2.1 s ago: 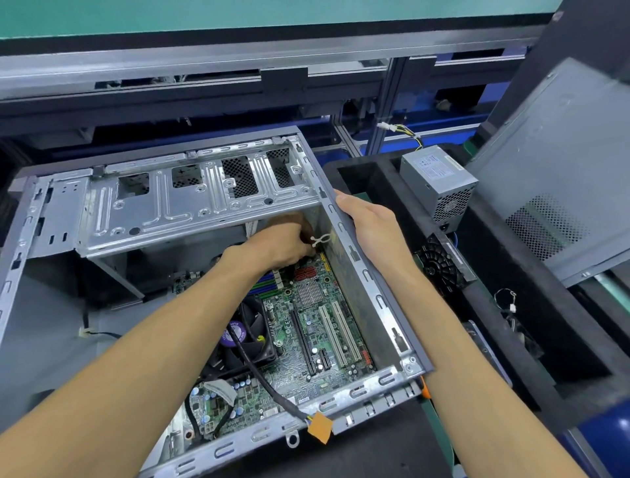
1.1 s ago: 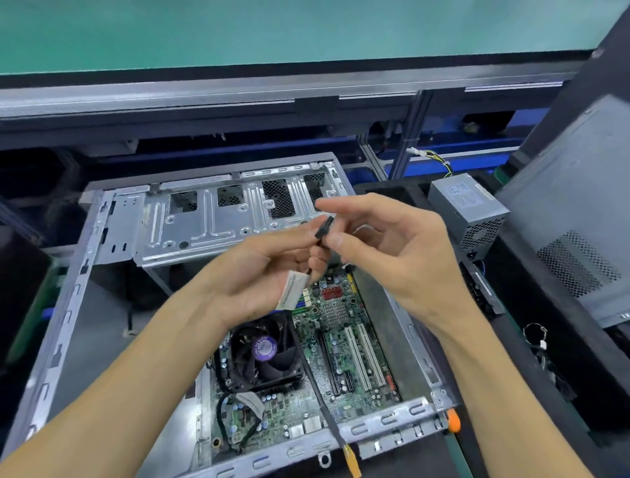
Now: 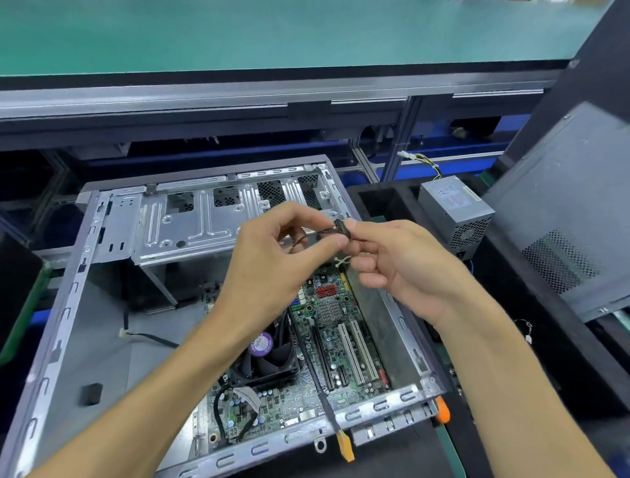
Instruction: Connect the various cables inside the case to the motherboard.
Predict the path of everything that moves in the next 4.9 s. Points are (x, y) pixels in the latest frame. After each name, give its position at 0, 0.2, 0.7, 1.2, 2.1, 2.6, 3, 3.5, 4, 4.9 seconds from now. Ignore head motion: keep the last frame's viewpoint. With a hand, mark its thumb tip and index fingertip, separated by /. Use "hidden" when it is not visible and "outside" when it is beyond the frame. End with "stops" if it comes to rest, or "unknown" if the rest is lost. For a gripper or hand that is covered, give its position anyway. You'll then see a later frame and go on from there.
black cable with black connector and white label: (335, 230) (331, 225) (329, 230) (333, 265) hidden hidden hidden hidden hidden (302, 252)
black cable with orange connector: (325, 406) (325, 406) (325, 406) (325, 406) (325, 406) (325, 406) (325, 406) (325, 406) (325, 406) (294, 392)
left hand: (344, 242)/(333, 228) (341, 233)/(339, 217) (343, 236)/(337, 233) (327, 270)/(322, 269) (341, 264)/(343, 264) (343, 262)/(337, 261) (344, 264)/(339, 257) (341, 265)/(334, 256) (330, 257)/(325, 259) (290, 380)/(319, 380)
right hand: (340, 226)/(335, 242) (337, 227)/(332, 243) (342, 229)/(334, 254) (373, 229)/(361, 234) (371, 227)/(360, 237) (370, 227)/(360, 241) (371, 226)/(360, 240) (371, 226)/(360, 237) (371, 227)/(360, 237) (371, 218)/(364, 216)

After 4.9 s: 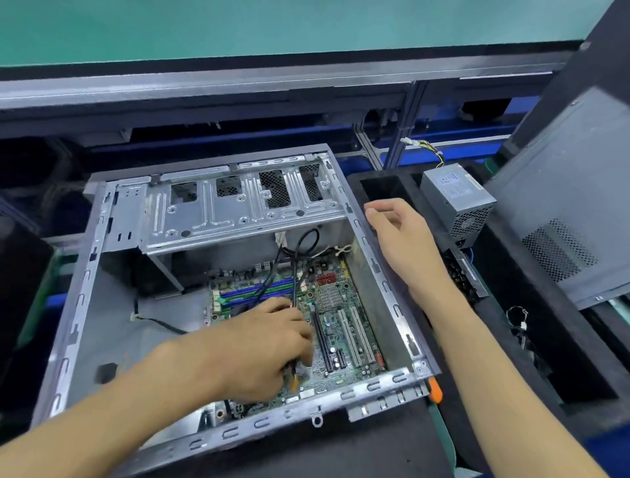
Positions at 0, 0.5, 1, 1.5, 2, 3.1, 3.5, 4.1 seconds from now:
black cable with orange connector: (293, 373) (322, 224) (329, 213) (328, 207) (330, 232) (323, 222) (329, 216) (361, 252)
black cable with green connector: (264, 288) (264, 288) (264, 288) (239, 287) (243, 280) (240, 305) (231, 304) (234, 299)
left hand: (291, 362)/(318, 362) (320, 229)/(325, 221) (264, 205)/(272, 206) (250, 271)/(249, 284) (247, 295)/(261, 295) (225, 283)/(236, 291) (232, 299)/(239, 302) (237, 303)/(242, 326)
right hand: (370, 209)/(364, 207) (355, 204)/(335, 218) (334, 205)/(324, 212) (346, 196)/(325, 207) (339, 215)/(325, 231) (344, 209)/(327, 220) (356, 206)/(339, 211) (368, 212)/(371, 239)

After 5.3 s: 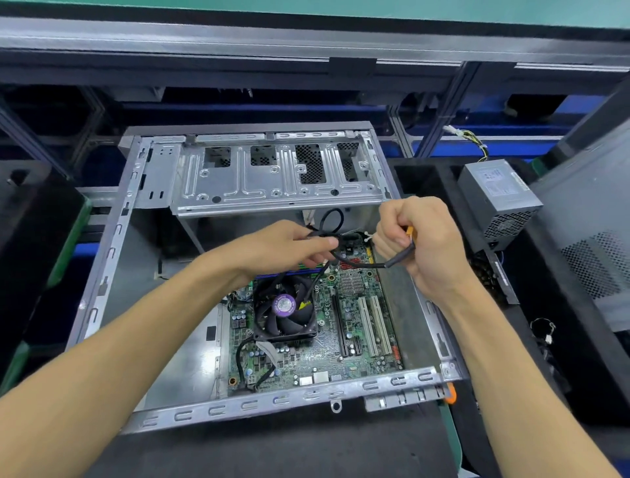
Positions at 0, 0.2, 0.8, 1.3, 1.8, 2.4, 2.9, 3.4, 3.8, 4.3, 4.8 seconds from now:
black cable with orange connector: (389, 262) (381, 255) (377, 236) (371, 260) (331, 334) (317, 335) stops
black cable with yellow connector: (311, 289) (300, 274) (321, 277) (329, 293) (332, 289) (333, 278) (356, 228) (358, 218) (373, 253) (362, 231) (362, 226)
black cable with green connector: (264, 284) (271, 276) (282, 263) (289, 271) hidden hidden (267, 310) (267, 310) hidden hidden hidden
left hand: (337, 240)/(331, 265) (324, 223)/(335, 256) (325, 217)/(334, 247) (311, 211)/(294, 247) (332, 268)/(338, 271) (352, 253)/(339, 245) (344, 217)/(341, 208) (349, 217)/(358, 221) (382, 278)/(379, 275) (363, 254)/(355, 254) (366, 244)/(356, 248)
right hand: (386, 220)/(406, 241) (382, 221)/(399, 242) (380, 215)/(383, 233) (372, 237)/(378, 258) (357, 247)/(346, 269) (404, 218)/(385, 233) (361, 231)/(362, 236) (378, 220)/(361, 222) (446, 208)/(430, 205) (425, 217)/(409, 210) (423, 216)/(406, 209)

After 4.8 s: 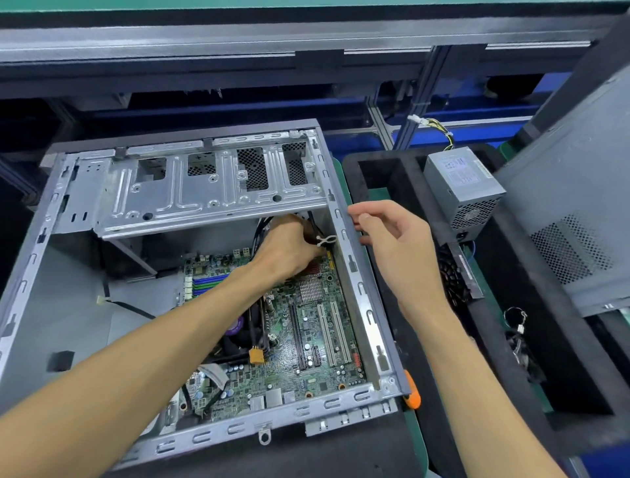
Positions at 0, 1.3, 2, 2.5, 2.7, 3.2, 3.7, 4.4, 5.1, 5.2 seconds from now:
black cable with orange connector: (255, 343) (255, 343) (255, 343) (255, 343) (255, 343) (255, 343) (258, 323) (262, 292) (273, 226) (260, 235)
left hand: (324, 246)/(315, 251) (330, 248)/(326, 244) (330, 251)/(320, 252) (331, 250)/(322, 255) (331, 248)/(320, 249) (330, 243)/(316, 246) (301, 258)/(317, 251) (257, 293)/(263, 290) (268, 234)/(266, 236) (254, 230)/(280, 257)
right hand: (365, 216)/(347, 210) (364, 217)/(348, 210) (357, 213)/(342, 208) (343, 222)/(341, 204) (343, 222)/(340, 205) (343, 223)/(339, 204) (343, 219)/(337, 203) (282, 239)/(272, 245) (286, 232)/(270, 228) (282, 239)/(265, 234)

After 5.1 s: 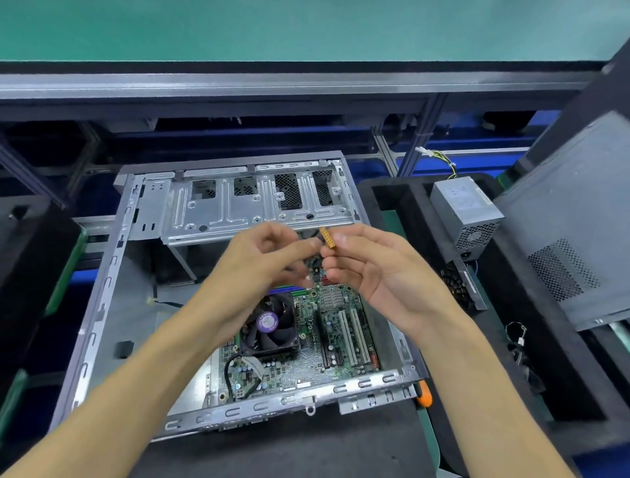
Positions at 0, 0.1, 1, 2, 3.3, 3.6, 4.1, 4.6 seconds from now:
black cable with orange connector: (326, 238) (319, 243) (348, 300) (352, 296) stops
left hand: (320, 244)/(312, 246) (315, 239)/(325, 263) (365, 328)/(353, 327) (385, 354)/(367, 352) (378, 355)/(370, 349) (380, 356)/(372, 349) (380, 356)/(376, 345) (376, 357)/(372, 351)
right hand: (336, 242)/(322, 239) (333, 247)/(319, 243) (382, 244)/(380, 247) (374, 274)/(379, 262) stops

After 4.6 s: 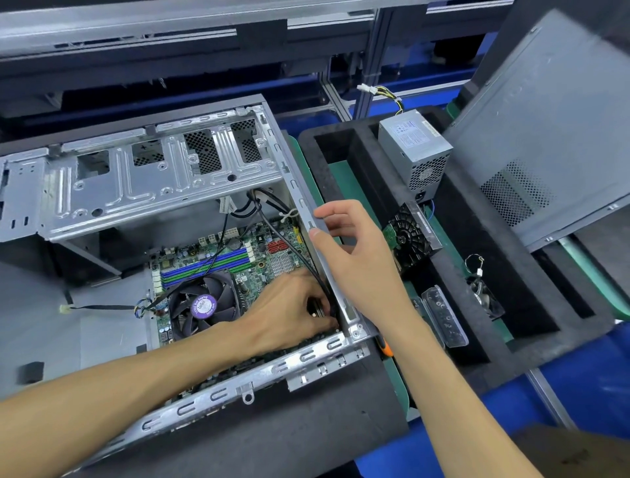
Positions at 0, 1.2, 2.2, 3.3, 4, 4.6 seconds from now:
left hand: (331, 318)/(328, 312) (333, 318)/(327, 317) (335, 319)/(330, 313) (331, 317)/(326, 317) (332, 319)/(327, 315) (332, 315)/(315, 315)

